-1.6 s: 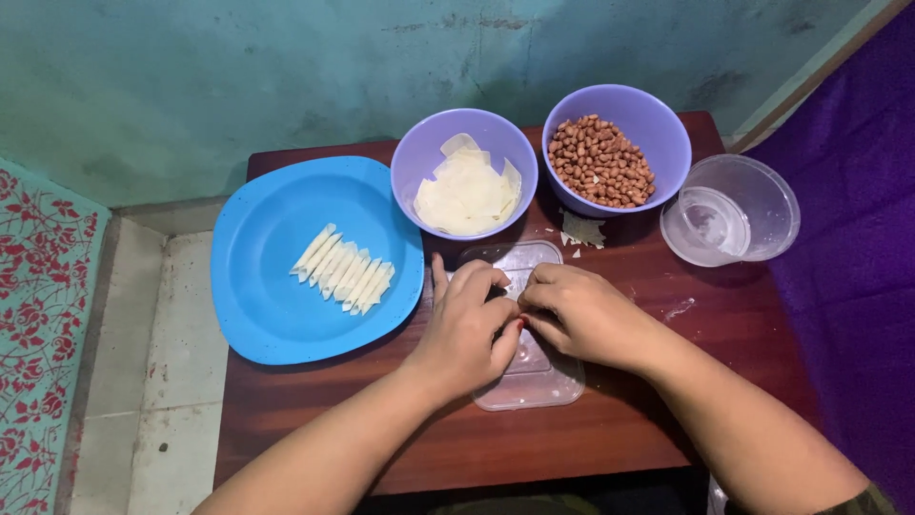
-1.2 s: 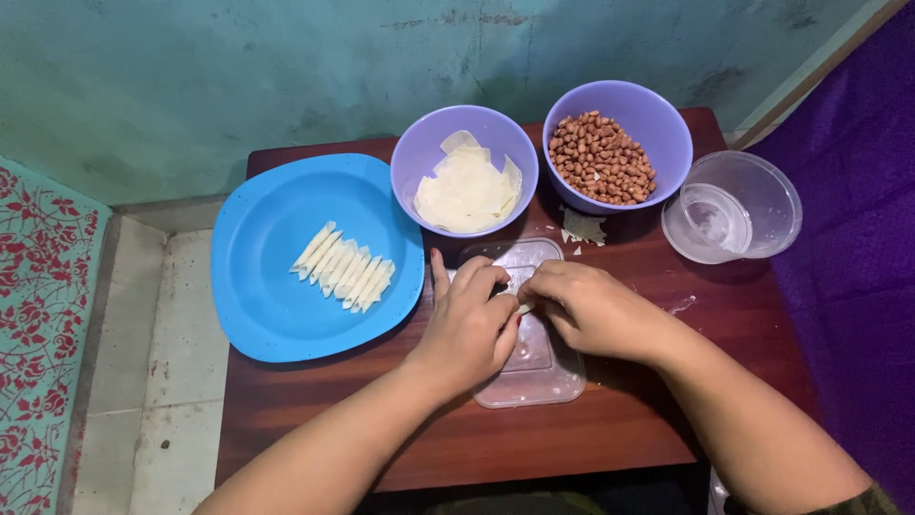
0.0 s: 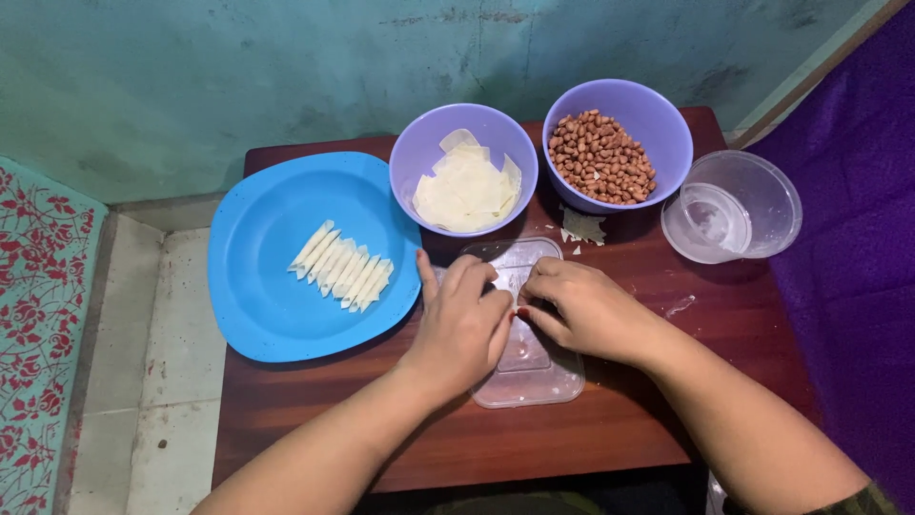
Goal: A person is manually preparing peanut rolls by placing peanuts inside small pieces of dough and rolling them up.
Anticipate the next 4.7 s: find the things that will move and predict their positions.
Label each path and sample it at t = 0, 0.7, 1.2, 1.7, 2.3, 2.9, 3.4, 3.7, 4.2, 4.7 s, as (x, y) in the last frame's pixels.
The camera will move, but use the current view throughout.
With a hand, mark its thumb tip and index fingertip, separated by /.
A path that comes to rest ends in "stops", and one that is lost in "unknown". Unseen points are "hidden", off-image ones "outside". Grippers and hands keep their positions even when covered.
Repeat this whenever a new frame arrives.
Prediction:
left hand: (512, 307)/(504, 300) (515, 318)/(509, 309) (519, 316)/(512, 316) (514, 317)/(510, 318) (511, 313)/(502, 315) (510, 312)/(505, 307) (505, 307)/(503, 308) (516, 314)/(504, 311) (506, 326)/(505, 315) (514, 321)/(515, 314)
right hand: (531, 313)/(532, 304) (557, 299)/(532, 307) (550, 305)/(529, 301) (532, 330)/(537, 318) (532, 325)/(532, 317) (529, 321)/(527, 313) (536, 314)/(524, 299) (529, 317)/(524, 305) (739, 235)/(696, 200) (717, 179)/(710, 216)

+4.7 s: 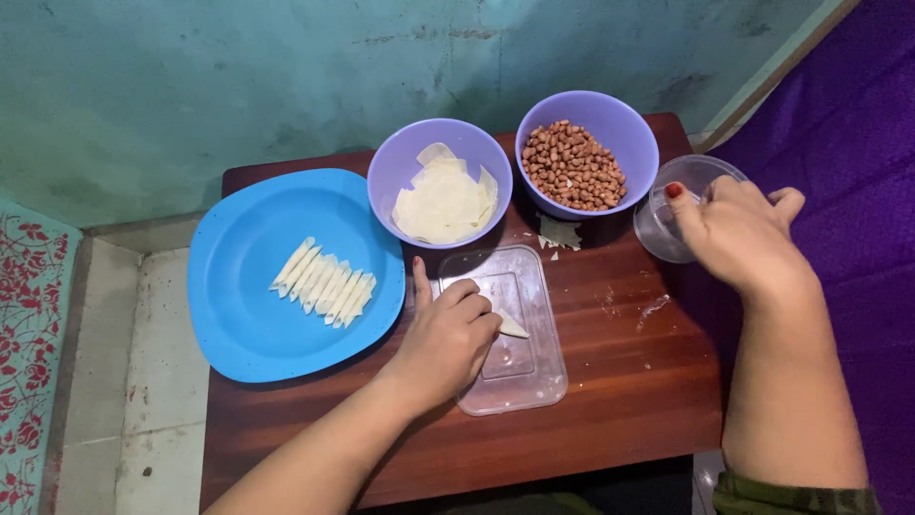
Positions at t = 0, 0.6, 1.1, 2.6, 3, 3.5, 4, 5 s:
left hand: (495, 333)/(496, 325) (496, 328)/(495, 328) (497, 326)/(496, 325) (487, 336)/(494, 326) (487, 335)/(494, 325) (500, 323)/(497, 315) (500, 314)/(495, 308) (495, 311)/(491, 309)
right hand: (679, 188)/(677, 223) (553, 319)/(522, 330) (542, 322)/(507, 317) (538, 341)/(507, 316) (544, 342)/(514, 316) (517, 337)/(516, 320) (512, 324)/(512, 319) (507, 317)/(508, 311)

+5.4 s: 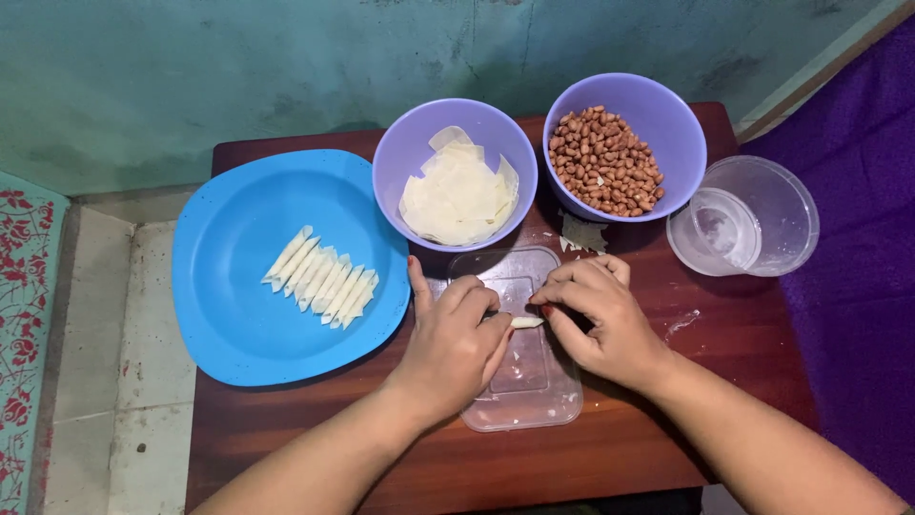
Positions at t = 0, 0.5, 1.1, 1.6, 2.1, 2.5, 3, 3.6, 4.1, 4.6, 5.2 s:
pale dough wrapper rolled with peanuts: (520, 323) (520, 325) (517, 326) (516, 326) (517, 328) (529, 338) (546, 359) (549, 355) (555, 367) stops
left hand: (512, 321)/(507, 318) (512, 322)/(507, 319) (513, 326)/(508, 320) (510, 325)/(513, 312) (515, 325)/(505, 322) (516, 352)/(514, 345) (533, 348)/(536, 355) (533, 353)/(525, 332) (532, 376)/(533, 316) stops
right hand: (542, 308)/(531, 305) (543, 315)/(533, 313) (529, 329)/(526, 323) (522, 328)/(525, 324) (523, 328)/(527, 323) (598, 342)/(578, 308) (555, 398)/(535, 323) (546, 374)/(541, 359) (547, 388)/(544, 370) (547, 389)/(541, 379) (576, 362)/(565, 357)

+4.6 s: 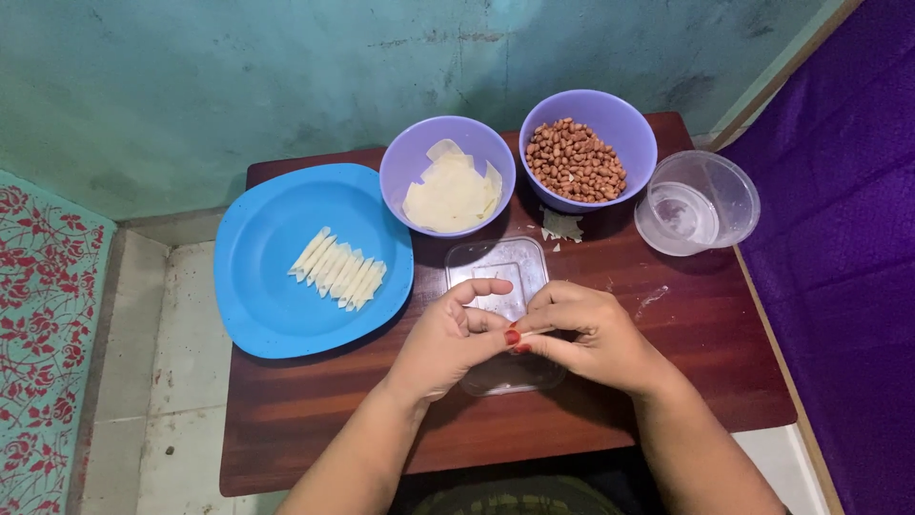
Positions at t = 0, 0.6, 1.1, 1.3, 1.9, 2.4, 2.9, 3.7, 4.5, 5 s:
pale dough wrapper rolled with peanuts: (525, 333) (526, 332) (523, 327) (521, 331) (521, 330) (516, 334) (515, 329) (513, 315) (523, 322) (522, 330)
left hand: (514, 341)/(508, 290) (512, 338)/(509, 290) (509, 333)/(504, 279) (508, 336)/(509, 281) (509, 334)/(505, 279) (506, 333)/(511, 290) (511, 322)/(508, 297) (519, 330)/(516, 306) (516, 340)/(516, 319) (511, 348)/(512, 333)
right hand: (519, 345)/(514, 336) (542, 322)/(533, 319) (520, 335)/(518, 329) (519, 338)/(519, 330) (517, 337)/(523, 331) (523, 333)/(523, 331) (524, 330)/(520, 328) (536, 321)/(527, 311) (528, 343)/(522, 325) (530, 341)/(518, 324)

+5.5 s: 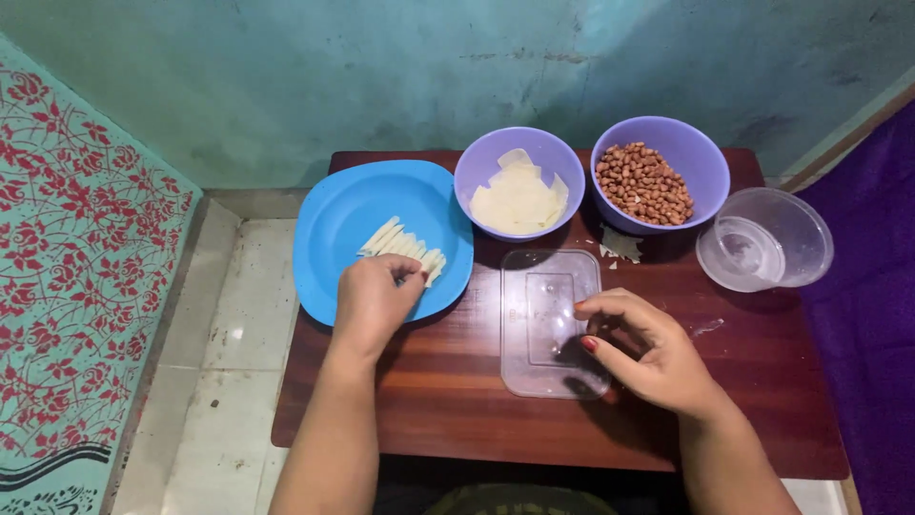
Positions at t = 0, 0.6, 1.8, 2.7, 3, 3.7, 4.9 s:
pale dough wrapper rolled with peanuts: (507, 304) (433, 271) (437, 273) hidden hidden (445, 276) (445, 276)
flat pale square dough wrapper: hidden hidden hidden (524, 197) (538, 181) (566, 356) (561, 326)
left hand: (418, 279)/(420, 277) (426, 280)/(427, 278) (425, 275)/(422, 281) (508, 199)/(516, 178) (531, 198)/(525, 196) (560, 354)/(567, 354) (550, 340)/(547, 327)
right hand: (587, 343)/(578, 309) (590, 351)/(573, 329) (595, 351)/(574, 332) (593, 347)/(593, 349) (595, 341)/(597, 346) (581, 346)/(581, 294) (603, 335)/(578, 323)

